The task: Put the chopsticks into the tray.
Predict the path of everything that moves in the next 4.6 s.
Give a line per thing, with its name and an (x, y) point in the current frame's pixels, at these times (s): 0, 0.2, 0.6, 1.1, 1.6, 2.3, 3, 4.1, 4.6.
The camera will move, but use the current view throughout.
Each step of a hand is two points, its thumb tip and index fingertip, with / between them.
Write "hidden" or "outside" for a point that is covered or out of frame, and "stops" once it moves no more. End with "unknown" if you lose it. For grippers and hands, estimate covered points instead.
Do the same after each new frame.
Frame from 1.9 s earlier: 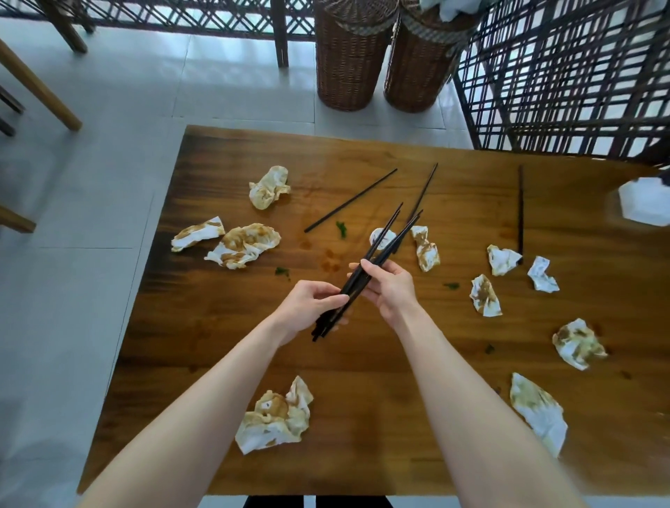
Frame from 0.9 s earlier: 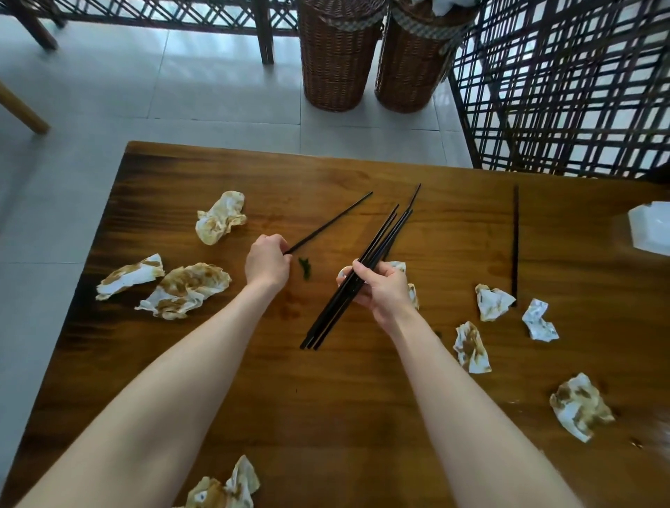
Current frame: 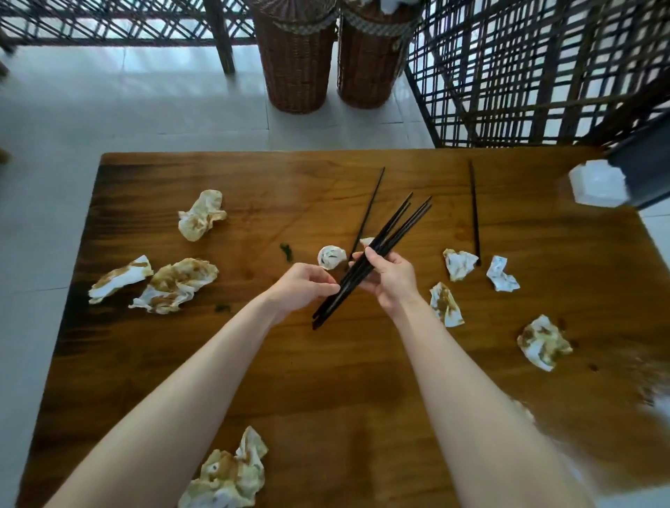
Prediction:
bundle of black chopsticks: (368, 264) (387, 265) (422, 252) (430, 252) (430, 251) (501, 257) (539, 241) (596, 284) outside
single black chopstick: (367, 214) (367, 214) (367, 214) (368, 209) (421, 218) hidden hidden hidden hidden
left hand: (338, 286)/(339, 289) (362, 284)/(360, 281) (405, 261)/(400, 261) (355, 247)/(345, 243) (405, 257)/(406, 257) (492, 271)/(491, 280) (489, 241)/(480, 243) (595, 307)/(576, 311) outside
right hand: (367, 250)/(364, 248) (384, 252)/(382, 251) (419, 240)/(419, 236) (426, 239)/(424, 236) (429, 230)/(426, 235) (500, 236)/(495, 239) (542, 222)/(530, 225) (583, 266)/(584, 264) outside

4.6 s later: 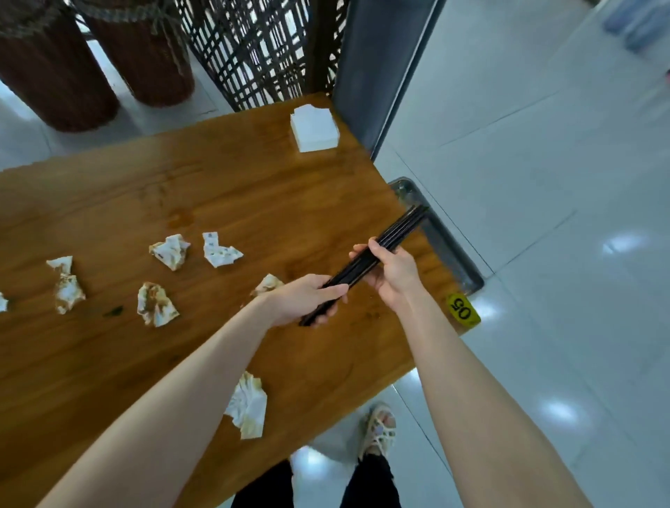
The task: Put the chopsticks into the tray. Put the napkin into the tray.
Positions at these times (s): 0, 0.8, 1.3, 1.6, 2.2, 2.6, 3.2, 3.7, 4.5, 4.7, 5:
bundle of black chopsticks: (364, 264) (549, 257) (504, 215) (478, 217) (439, 248) (428, 252) (428, 256) (442, 269) (442, 269) hidden hidden
left hand: (346, 286)/(344, 300) (535, 273)/(533, 287) (496, 232)/(496, 241) (476, 236)/(478, 243) (453, 265)/(452, 268) (444, 276)/(443, 277) (450, 281)/(439, 287) (465, 256)/(454, 259) (402, 290)/(384, 289) (358, 332)/(343, 330) (294, 363)/(284, 361)
right hand: (367, 241)/(367, 239) (539, 239)/(539, 242) (495, 204)/(499, 205) (467, 211)/(469, 210) (431, 248)/(430, 247) (420, 251)/(420, 250) (429, 249)/(422, 246) (451, 225)/(451, 225) (413, 238)/(412, 239) (375, 266)/(369, 267) (318, 294)/(314, 290)

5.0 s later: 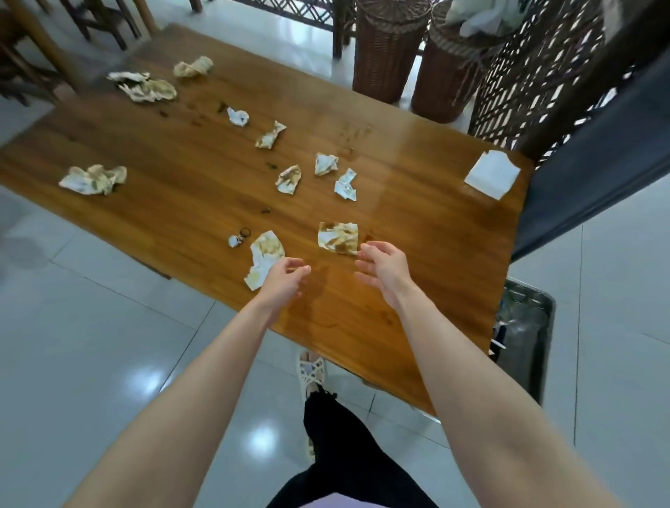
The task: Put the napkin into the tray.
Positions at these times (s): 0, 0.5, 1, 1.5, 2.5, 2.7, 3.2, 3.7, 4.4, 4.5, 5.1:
long stained napkin: (264, 258) (264, 258) (268, 263) (268, 272) (188, 204) (187, 205) (198, 189) (222, 179) (249, 149) (253, 145) (270, 147)
squarish brown-stained napkin: (338, 238) (338, 238) (337, 236) (323, 247) (231, 232) (237, 229) (255, 213) (259, 207) (288, 173) (289, 176) (292, 180)
left hand: (307, 263)/(304, 260) (281, 236)/(276, 233) (286, 255)/(281, 229) (282, 256)/(278, 253) (189, 189)/(184, 184) (189, 191)/(185, 185) (198, 178)/(195, 173) (223, 168)/(219, 163) (250, 140)/(247, 135) (255, 136)/(252, 131) (273, 140)/(273, 125)
right hand: (363, 242)/(365, 241) (339, 224)/(346, 222) (330, 224)/(352, 224) (326, 235)/(332, 235) (230, 220)/(238, 222) (224, 224)/(243, 226) (246, 206)/(260, 208) (251, 199)/(270, 198) (281, 163)/(302, 166) (283, 164)/(303, 168) (288, 167)/(307, 171)

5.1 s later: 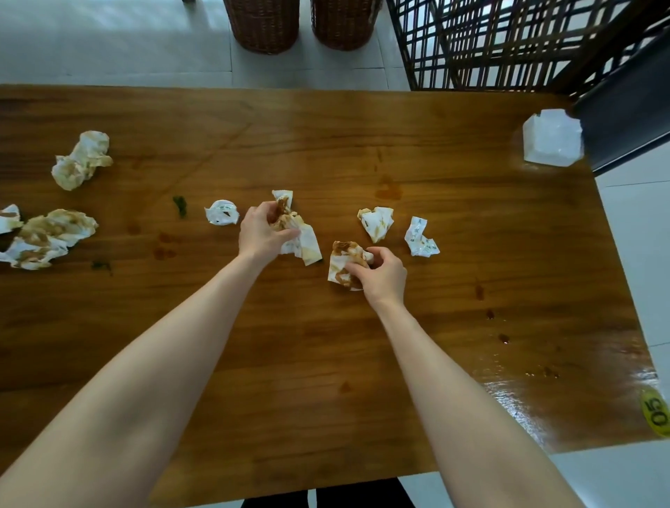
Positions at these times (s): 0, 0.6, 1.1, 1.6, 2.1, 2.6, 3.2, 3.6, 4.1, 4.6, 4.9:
long stained napkin: (299, 239) (363, 229) (381, 231) (332, 230) (245, 237) (244, 234) (216, 229) (106, 234) (64, 236) (73, 237) (21, 225)
squarish brown-stained napkin: (349, 264) (421, 239) (417, 246) (395, 236) (307, 254) (298, 258) (276, 240) (194, 223) (157, 200) (156, 203) (89, 179)
twisted stained napkin: (282, 209) (354, 211) (378, 208) hidden hidden hidden hidden hidden hidden hidden hidden
speckled white napkin: (421, 239) (437, 239) (417, 226) hidden hidden hidden hidden hidden hidden hidden hidden
small round white napkin: (222, 213) (222, 213) (222, 213) (222, 213) (222, 213) (207, 198) hidden hidden hidden hidden hidden
large brown-stained napkin: (49, 238) (49, 238) (49, 238) (49, 238) (49, 238) (49, 238) (49, 238) (49, 238) (57, 228) (87, 225) (32, 211)
left hand: (298, 228)/(277, 202) (359, 217)/(351, 208) (383, 227)/(378, 198) (328, 217)/(320, 210) (237, 224)/(231, 221) (236, 222)/(227, 213) (201, 218)/(195, 204) (85, 224)/(74, 211) (42, 222)/(23, 213) (57, 227)/(47, 220) (5, 214)/outside
right hand: (348, 259)/(366, 247) (420, 237)/(440, 230) (416, 242)/(434, 236) (393, 234)/(410, 227) (303, 255)/(321, 243) (293, 257)/(311, 247) (270, 243)/(287, 233) (188, 224)/(205, 210) (151, 202)/(171, 189) (150, 202)/(172, 192) (82, 181)/(101, 169)

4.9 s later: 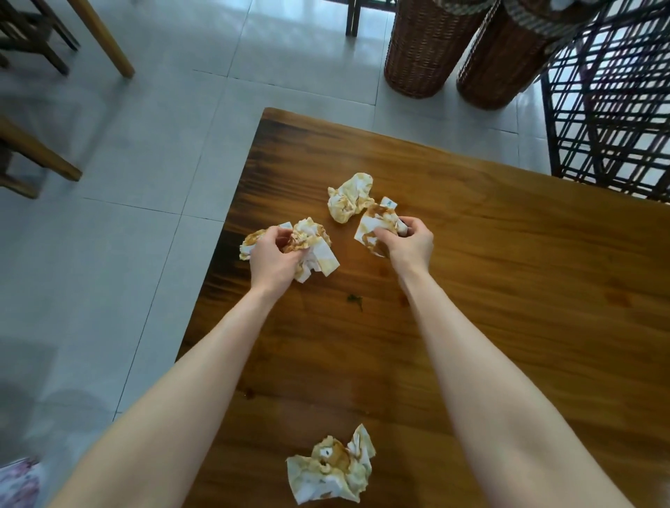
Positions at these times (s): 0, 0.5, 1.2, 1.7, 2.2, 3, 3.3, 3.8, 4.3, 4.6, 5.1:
long stained napkin: (313, 251) (293, 247) (295, 290) (282, 326) (296, 342) (354, 472) (354, 476) (363, 480) outside outside outside
squarish brown-stained napkin: (379, 226) (342, 203) (359, 270) (350, 304) (368, 326) (427, 457) (432, 492) (438, 502) outside outside outside
left hand: (309, 240)/(294, 227) (284, 238)/(267, 231) (290, 285)/(274, 275) (274, 322)/(258, 311) (289, 338)/(272, 325) (345, 472)/(328, 441) (348, 473)/(324, 451) (364, 482)/(344, 464) outside/(457, 499) outside outside
right hand: (375, 227)/(391, 220) (340, 202)/(358, 191) (356, 276)/(374, 261) (346, 308)/(363, 285) (366, 329)/(382, 310) (421, 465)/(438, 443) (424, 495)/(445, 482) (432, 507)/(453, 488) outside outside outside

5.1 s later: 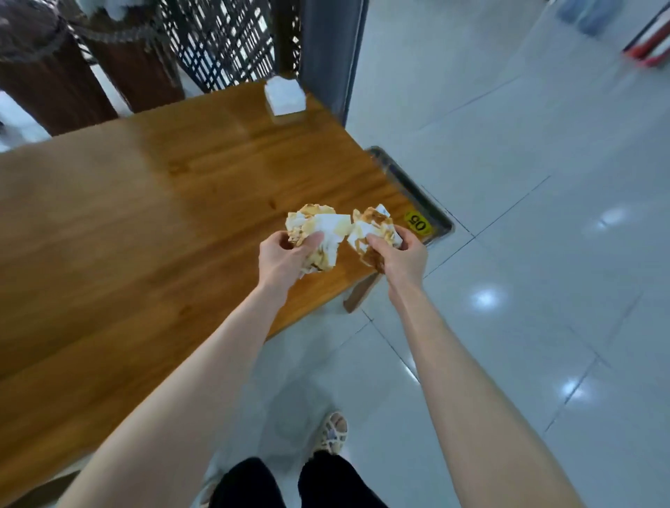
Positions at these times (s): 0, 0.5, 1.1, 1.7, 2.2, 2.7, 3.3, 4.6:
long stained napkin: (317, 236) (436, 174) (428, 137) (397, 168) (393, 172) (387, 186) (385, 186) (431, 151)
squarish brown-stained napkin: (373, 234) (470, 180) (447, 138) (410, 162) (401, 164) (396, 174) (393, 174) (422, 143)
left hand: (320, 230)/(307, 231) (437, 171)/(425, 175) (427, 135)/(417, 143) (398, 165)/(388, 176) (395, 170)/(387, 179) (388, 183)/(383, 195) (390, 182)/(378, 198) (379, 119)/(351, 138)
right hand: (366, 234)/(382, 226) (465, 181)/(475, 177) (442, 140)/(448, 135) (408, 162)/(408, 159) (400, 167)/(399, 164) (396, 174)/(395, 172) (395, 174)/(394, 170) (390, 111)/(385, 115)

